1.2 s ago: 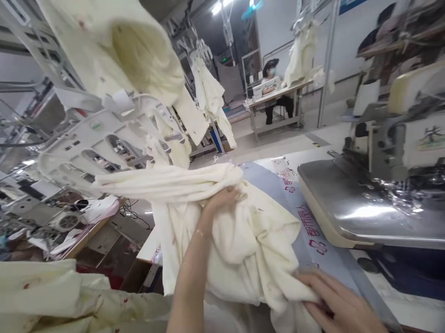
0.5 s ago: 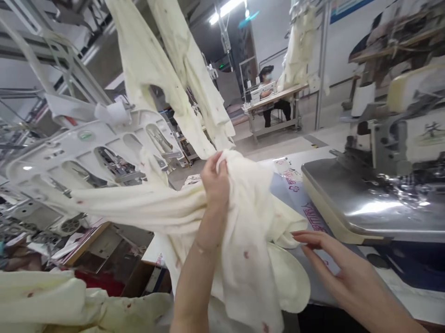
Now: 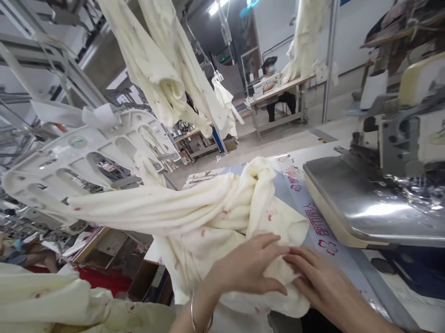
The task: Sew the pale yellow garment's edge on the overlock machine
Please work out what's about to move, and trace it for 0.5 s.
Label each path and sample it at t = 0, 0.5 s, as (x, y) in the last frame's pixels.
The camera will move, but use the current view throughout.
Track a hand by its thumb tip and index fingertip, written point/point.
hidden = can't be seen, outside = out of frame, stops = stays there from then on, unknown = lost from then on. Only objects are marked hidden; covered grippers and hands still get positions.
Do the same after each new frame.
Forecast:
left hand: (287, 292)/(292, 251) (385, 268)/(423, 231)
right hand: (295, 267)/(283, 256) (414, 264)/(383, 245)

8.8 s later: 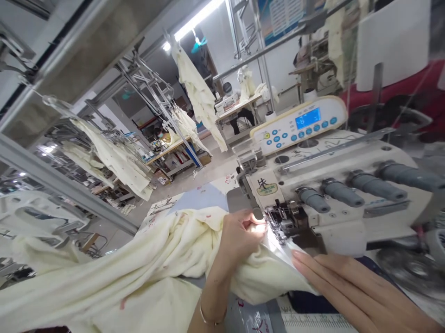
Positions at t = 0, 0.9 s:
left hand: (262, 228)/(261, 230) (247, 229)/(253, 226)
right hand: (346, 308)/(303, 279) (299, 265)/(298, 268)

